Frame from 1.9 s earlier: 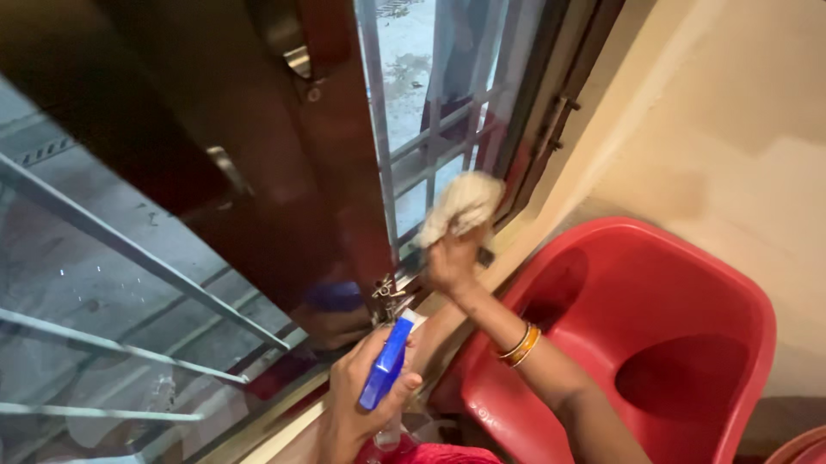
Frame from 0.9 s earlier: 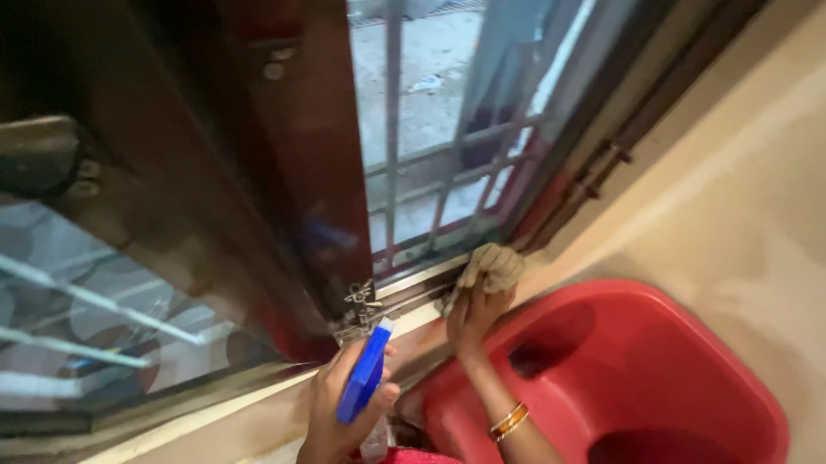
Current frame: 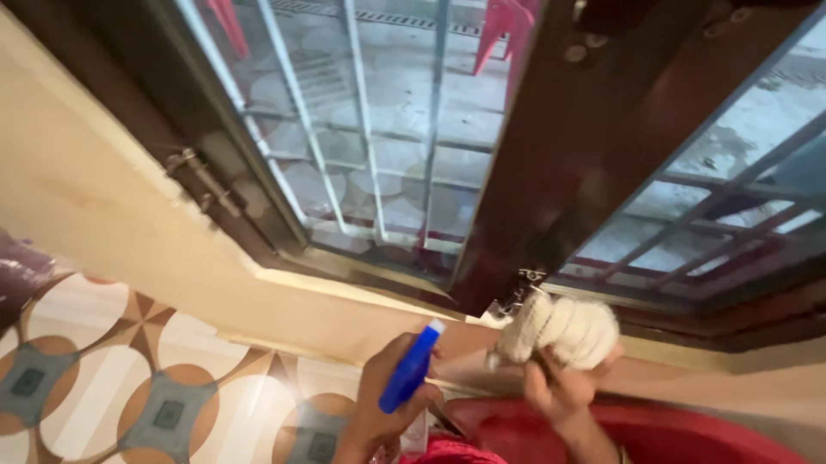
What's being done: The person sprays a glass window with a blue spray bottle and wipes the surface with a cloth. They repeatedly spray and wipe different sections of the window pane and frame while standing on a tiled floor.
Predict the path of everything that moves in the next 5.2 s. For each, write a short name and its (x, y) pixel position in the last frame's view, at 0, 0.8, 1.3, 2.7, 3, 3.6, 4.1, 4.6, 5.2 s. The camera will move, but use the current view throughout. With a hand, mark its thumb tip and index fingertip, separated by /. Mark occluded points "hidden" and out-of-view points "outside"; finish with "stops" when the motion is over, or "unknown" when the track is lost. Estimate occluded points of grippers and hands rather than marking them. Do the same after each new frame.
clear spray bottle with blue trigger head: (408, 382) outside outside (336, 347) outside outside outside outside outside
off-white striped cloth: (560, 330) (408, 260) (320, 214) (378, 420) (414, 428) (303, 391) (242, 407) (206, 412) (198, 406)
brown-framed glass window panel: (368, 135) (368, 135) (368, 135) (323, 194) (315, 249) (289, 192) (172, 239) (100, 241) (76, 217)
left hand: (442, 389)/(433, 347) outside outside (391, 263)/(416, 212) unknown
right hand: (534, 352)/(531, 335) (399, 286)/(396, 280) (306, 242)/(300, 228) (392, 442)/(372, 411) (422, 446)/(411, 412) (293, 427)/(284, 390) (254, 448)/(233, 420) outside/(189, 444) (221, 425)/(185, 414)

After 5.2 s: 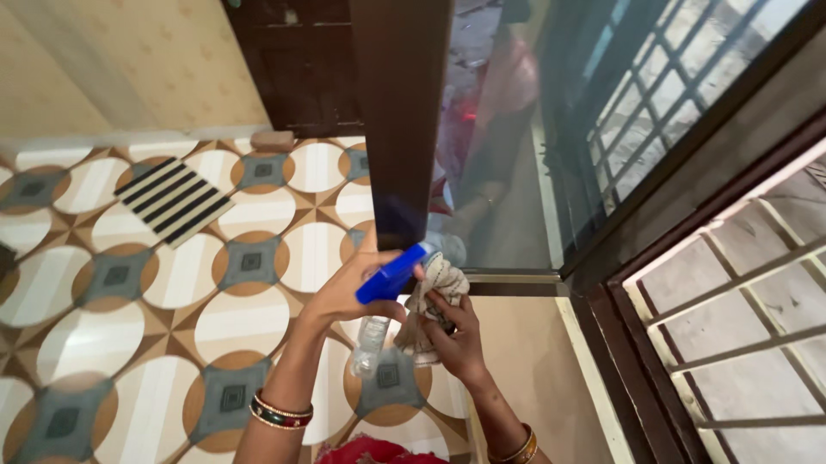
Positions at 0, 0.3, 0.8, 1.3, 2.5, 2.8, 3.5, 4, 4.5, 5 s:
clear spray bottle with blue trigger head: (381, 303) (384, 307) (384, 305) (377, 322) (378, 318) (377, 316) (370, 313) (359, 324) (356, 333) (356, 333)
off-white striped cloth: (435, 296) (444, 313) (517, 302) (470, 240) (494, 199) (452, 273) (439, 278) (453, 247) (447, 269) (513, 249)
brown-framed glass window panel: (529, 135) (513, 143) (521, 144) (534, 142) (544, 122) (530, 139) (538, 161) (572, 154) (534, 183) (494, 190)
left hand: (408, 321)/(414, 278) (413, 325)/(415, 280) (403, 324)/(413, 277) (341, 311)/(386, 268) (341, 302)/(386, 256) (336, 296)/(381, 249) (327, 291)/(382, 244) (312, 304)/(376, 254) (324, 315)/(379, 266) (349, 328)/(372, 253)
right hand: (427, 321)/(427, 290) (451, 333)/(449, 306) (497, 321)/(514, 299) (430, 254)/(438, 233) (454, 227)/(465, 207) (427, 284)/(426, 275) (417, 305)/(420, 286) (419, 272)/(423, 251) (430, 285)/(432, 271) (488, 270)/(514, 238)

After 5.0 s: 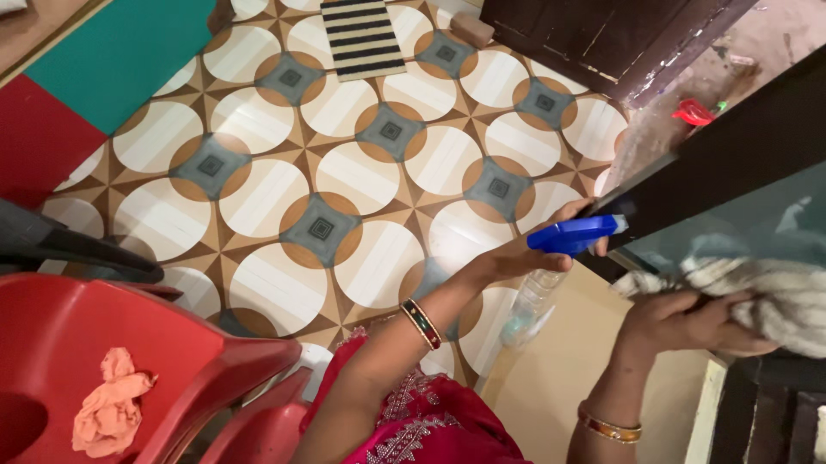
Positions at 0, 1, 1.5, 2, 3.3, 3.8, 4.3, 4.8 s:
clear spray bottle with blue trigger head: (547, 269) (525, 272) (550, 271) (568, 264) (557, 280) (532, 277) (513, 274) (479, 244)
off-white striped cloth: (755, 294) outside (787, 373) outside (752, 280) (772, 306) (785, 288) (624, 264)
brown-framed glass window panel: (755, 213) outside outside outside outside outside outside outside
left hand: (563, 265)/(604, 203) (515, 249)/(540, 254) (540, 248)/(582, 242) (587, 261)/(621, 209) (558, 261)/(608, 219) (535, 259)/(602, 235) (527, 239)/(583, 252) (483, 219)/(521, 228)
right hand: (699, 294)/(766, 284) outside (753, 351)/(794, 360) outside (681, 261)/(748, 256) (719, 291)/(767, 284) (675, 239)/(788, 275) (596, 249)/(625, 238)

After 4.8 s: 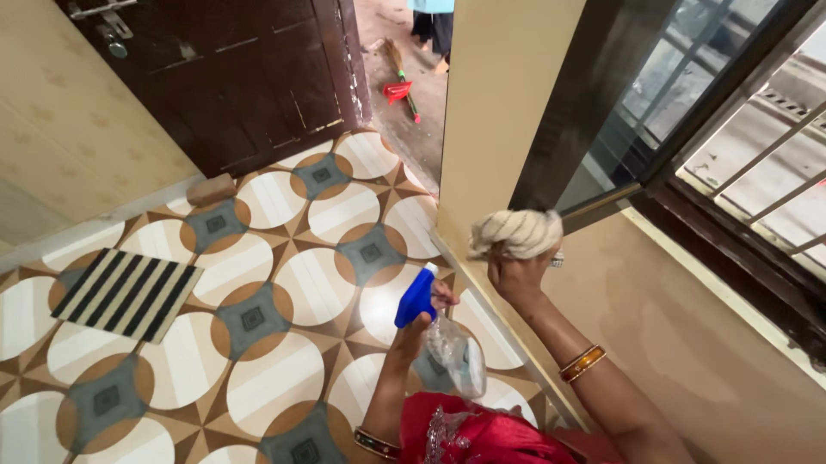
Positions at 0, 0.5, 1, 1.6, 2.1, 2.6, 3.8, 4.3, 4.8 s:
clear spray bottle with blue trigger head: (440, 334) (447, 343) (444, 345) (458, 327) (497, 319) (503, 314) (568, 271) (560, 283) (546, 259)
off-white striped cloth: (516, 235) (577, 48) (517, 246) (553, 192) (610, 189) (653, 79) (632, 207) (578, 155) (623, 206)
brown-framed glass window panel: (652, 97) (652, 120) (604, 141) (600, 135) (587, 112) (579, 95) (557, 111) (600, 76) (599, 83)
left hand: (424, 320)/(442, 288) (452, 346)/(463, 302) (462, 350)/(461, 309) (483, 322)/(467, 282) (538, 326)/(500, 260) (534, 303)/(508, 262) (600, 249)/(583, 233) (584, 268)/(552, 241) (574, 240)/(542, 220)
right hand: (493, 245)/(499, 223) (551, 84)/(612, 12) (481, 267)/(504, 239) (512, 214)/(532, 179) (577, 208)/(605, 184) (584, 124)/(629, 91) (612, 227)/(627, 203) (539, 188)/(546, 154) (583, 221)/(601, 195)

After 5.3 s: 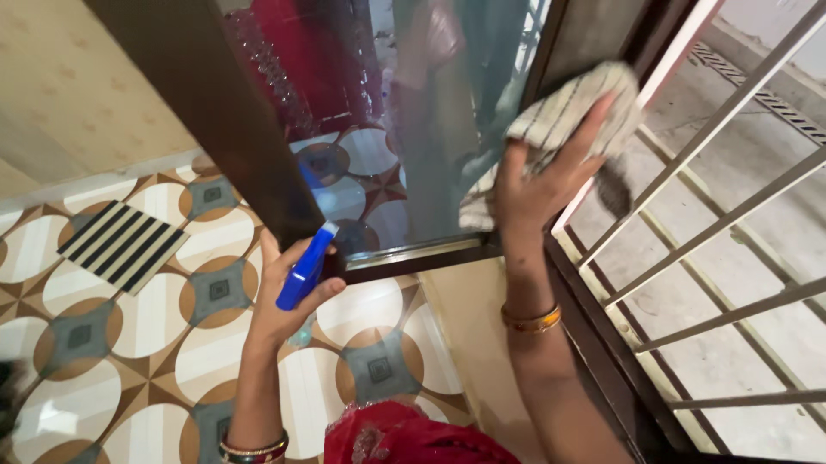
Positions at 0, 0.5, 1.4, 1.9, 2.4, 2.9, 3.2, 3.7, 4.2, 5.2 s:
clear spray bottle with blue trigger head: (305, 286) (305, 282) (310, 306) (313, 325) (304, 333) (316, 337) (312, 327) (311, 326) (306, 333) (231, 338)
off-white striped cloth: (568, 131) (517, 238) (486, 256) (418, 172) (409, 285) (332, 177) (402, 283) (488, 294) (457, 296) (315, 301)
brown-framed glass window panel: (387, 122) (387, 122) (391, 139) (399, 116) (395, 148) (412, 120) (410, 150) (420, 151) (419, 149) (376, 156)
left hand: (348, 288)/(328, 251) (342, 289)/(330, 254) (318, 285)/(319, 267) (286, 305)/(315, 274) (250, 315)/(296, 294) (249, 313)/(287, 300) (266, 312)/(306, 271) (312, 319)/(316, 265) (303, 333)/(314, 270) (249, 330)/(233, 279)
right hand: (527, 137)/(607, 104) (499, 240)/(537, 223) (454, 263)/(475, 241) (374, 208)/(383, 169) (373, 297)/(371, 273) (286, 210)/(257, 166) (382, 282)/(366, 256) (470, 307)/(481, 278) (422, 307)/(443, 288) (332, 332)/(313, 301)

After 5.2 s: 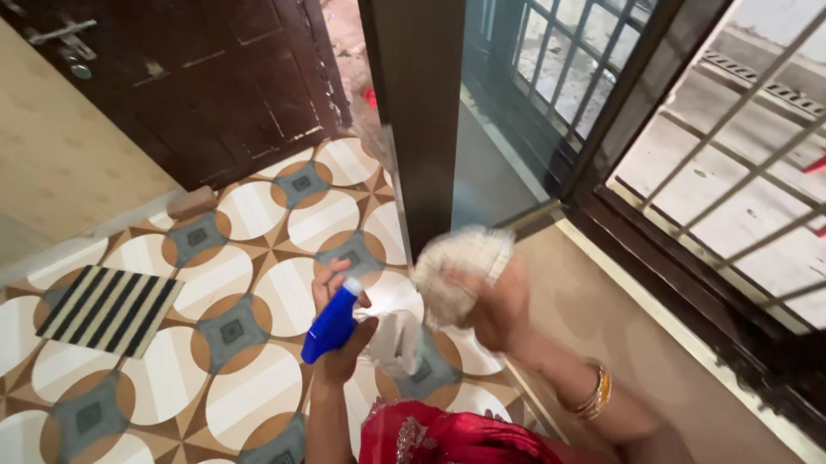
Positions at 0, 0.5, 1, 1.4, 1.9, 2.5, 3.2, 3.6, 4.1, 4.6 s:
clear spray bottle with blue trigger head: (364, 333) (372, 366) (378, 331) (420, 306) (430, 310) (431, 305) (428, 307) (427, 308) (437, 305) (432, 297)
off-white striped cloth: (460, 268) (453, 241) (482, 282) (561, 210) (567, 201) (624, 116) (535, 343) (525, 255) (517, 167) (572, 191)
brown-framed glass window panel: (503, 110) (499, 125) (496, 147) (510, 132) (487, 129) (478, 109) (497, 110) (488, 105) (501, 43) (497, 65)
left hand: (377, 321)/(349, 274) (391, 350)/(371, 306) (414, 319)/(404, 299) (450, 299)/(446, 277) (449, 292)/(443, 281) (446, 298)/(441, 285) (446, 292)/(440, 279) (445, 293)/(440, 281) (450, 294)/(445, 274) (449, 289)/(446, 272)
right hand: (482, 294)/(462, 267) (417, 279)/(408, 258) (497, 304)/(481, 283) (563, 217)/(587, 198) (555, 183)/(595, 176) (590, 116)/(627, 98) (553, 331)/(551, 306) (564, 222)/(578, 179) (460, 202)/(504, 153) (523, 213)/(554, 189)

